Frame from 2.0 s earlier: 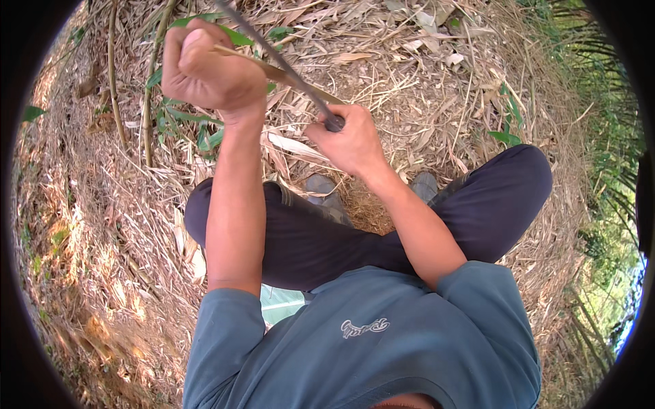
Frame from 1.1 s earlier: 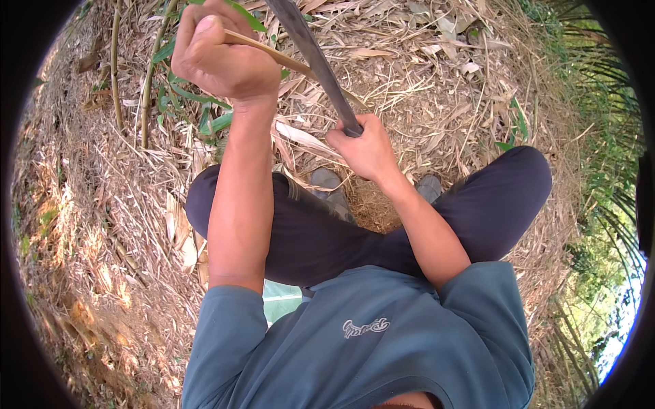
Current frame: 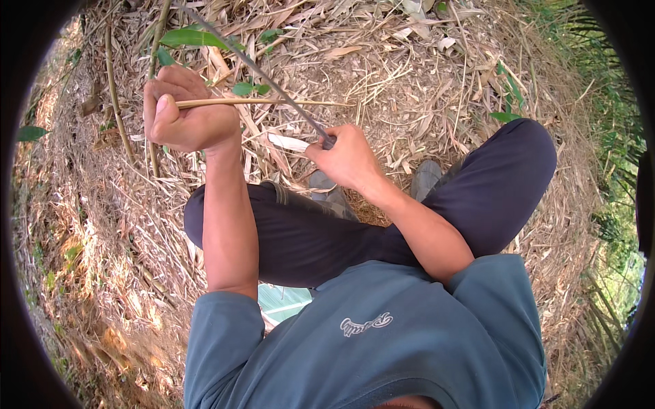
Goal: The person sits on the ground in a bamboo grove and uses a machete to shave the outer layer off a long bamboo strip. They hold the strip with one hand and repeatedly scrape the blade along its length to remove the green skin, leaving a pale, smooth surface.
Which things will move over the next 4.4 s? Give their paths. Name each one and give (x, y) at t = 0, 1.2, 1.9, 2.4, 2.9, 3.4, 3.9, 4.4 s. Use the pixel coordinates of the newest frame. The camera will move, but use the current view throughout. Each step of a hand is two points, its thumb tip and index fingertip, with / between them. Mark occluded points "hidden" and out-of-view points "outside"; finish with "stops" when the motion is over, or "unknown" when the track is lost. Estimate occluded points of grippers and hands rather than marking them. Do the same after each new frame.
machete with wooden handle: (285, 94) (297, 84) (345, 110) (335, 97) (348, 99) (360, 114) (343, 99) (331, 104)
flat bamboo strip: (251, 101) (264, 85) (255, 80) (245, 84) (252, 85) (259, 86) (246, 84) (234, 89)
left hand: (167, 97)/(184, 105) (172, 68)/(195, 86) (148, 57)/(170, 70) (153, 53)/(176, 75) (157, 29)/(178, 56) (159, 21)/(178, 43) (147, 24)/(166, 48) (136, 61)/(159, 78)
right hand: (312, 148)/(325, 155) (313, 134)/(323, 140) (346, 139)/(354, 146) (340, 136)/(348, 143) (354, 138)/(363, 145) (362, 149)/(375, 157) (345, 138)/(352, 146) (336, 141)/(342, 145)

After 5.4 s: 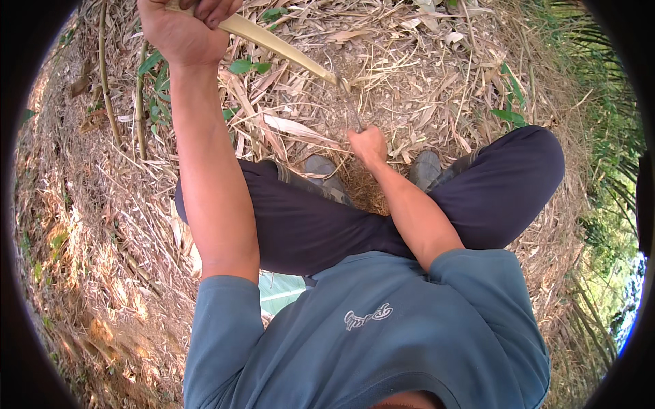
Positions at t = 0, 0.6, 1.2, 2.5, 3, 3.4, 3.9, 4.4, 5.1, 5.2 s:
machete with wooden handle: (353, 110) (358, 107) (336, 82) (351, 98) (351, 109) (364, 118) (304, 62) (324, 64) (353, 102) (341, 84)
flat bamboo strip: (266, 40) (260, 44) (255, 45) (267, 49) (274, 41) (246, 53) (266, 46) (275, 39) (266, 39) (272, 33)
left hand: outside/(181, 7) (132, 0)/(178, 3) outside/(185, 20) outside/(180, 11) outside (110, 38)/(125, 37) outside/(172, 19) outside/(191, 9) outside/(182, 12) outside
right hand: (350, 134)/(361, 139) (353, 138)/(361, 141) (334, 120)/(340, 127) (350, 129)/(357, 132) (348, 133)/(356, 136) (358, 145)/(362, 156) (314, 109)/(321, 112) (325, 108)/(331, 111) (349, 130)/(356, 137) (341, 119)/(349, 129)

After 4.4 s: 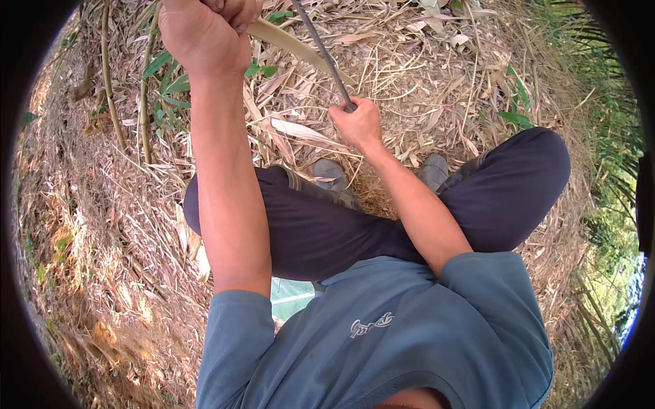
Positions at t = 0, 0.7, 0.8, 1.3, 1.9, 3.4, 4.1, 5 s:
machete with wooden handle: (332, 67) (360, 105) (348, 87) (360, 110) (370, 76) (456, 13) (454, 7) (365, 87)
left hand: outside/(199, 11) outside/(188, 14) outside outside/(181, 1) outside/(178, 19) outside outside outside
right hand: (333, 112)/(338, 115) (357, 134)/(363, 141) (348, 123)/(356, 133) (358, 134)/(368, 140) (363, 113)/(370, 127) (390, 34)/(388, 46) (389, 34)/(389, 45) (365, 109)/(368, 118)

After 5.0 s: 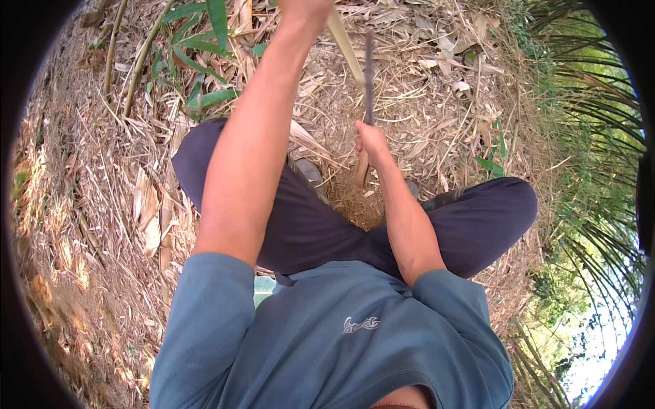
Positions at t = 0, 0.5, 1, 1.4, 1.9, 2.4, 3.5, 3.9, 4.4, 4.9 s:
machete with wooden handle: (368, 102) (373, 106) (407, 85) (390, 88) (394, 74) (496, 61) (409, 67) (365, 101) (500, 77) (361, 104)
flat bamboo strip: (341, 36) (350, 62) (338, 30) (351, 28) (344, 34) (337, 39) (334, 46) (343, 43) (339, 47) (346, 45)
right hand: (362, 122)/(362, 131) (358, 130)/(358, 137) (383, 107)/(380, 115) (376, 111)/(373, 123) (369, 108)/(367, 122) (436, 55)/(426, 66) (385, 98)/(383, 107) (352, 123)/(353, 130) (430, 71)/(428, 76) (346, 130)/(348, 139)

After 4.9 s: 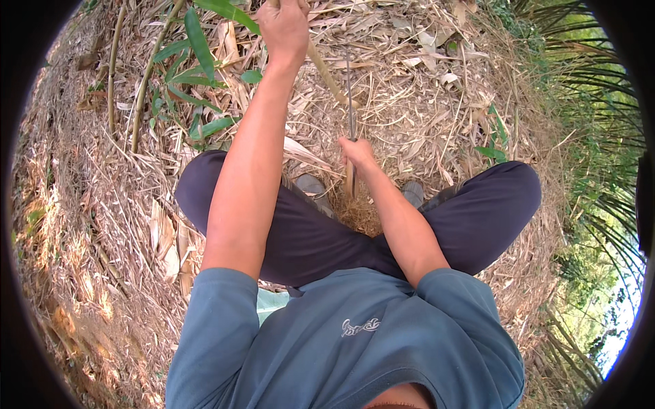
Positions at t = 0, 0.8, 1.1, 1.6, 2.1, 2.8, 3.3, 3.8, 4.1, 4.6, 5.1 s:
machete with wooden handle: (351, 115) (340, 114) (395, 69) (343, 111) (366, 78) (357, 124) (358, 139) (381, 81) (406, 62) (389, 68) (395, 66)
flat bamboo strip: (318, 61) (317, 82) (313, 85) (301, 77) (304, 83) (295, 79) (317, 73) (336, 70) (334, 67) (338, 66) (338, 52)
left hand: outside/(292, 9) (288, 3)/(298, 27) (283, 0)/(292, 25) (254, 13)/(273, 33) (259, 19)/(273, 34) (243, 19)/(265, 32) (261, 29)/(263, 33) (316, 9)/(319, 21) (316, 9)/(318, 20) (322, 7)/(323, 17) outside
right hand: (341, 142)/(344, 150) (337, 148)/(343, 156) (348, 106)/(348, 114) (339, 145)/(345, 154) (343, 119)/(347, 131) (351, 159)/(358, 166) (349, 164)/(359, 170) (369, 120)/(373, 138) (402, 106)/(404, 120) (382, 107)/(388, 123) (391, 104)/(395, 121)

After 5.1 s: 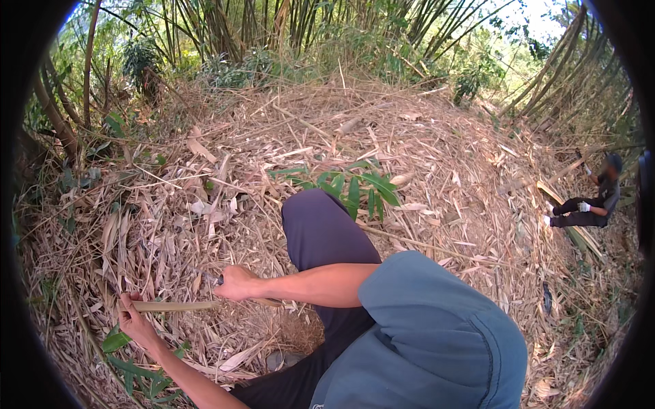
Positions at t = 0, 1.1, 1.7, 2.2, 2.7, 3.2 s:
machete with wooden handle: (194, 275) (201, 294) (216, 334) (227, 327) (221, 325) (231, 321)
flat bamboo strip: (174, 306) (212, 330) (231, 320) (231, 328) (215, 320) (220, 321)
left hand: (124, 295)/(132, 293) (191, 343)/(202, 359) (216, 358)/(230, 369) (228, 357)/(242, 369) (203, 343)/(208, 357) (214, 345)/(217, 354)
right hand: (222, 291)/(236, 293) (233, 306)/(243, 301) (253, 332)/(256, 327) (257, 330)/(264, 323) (253, 329)/(259, 320) (253, 326)/(259, 319)

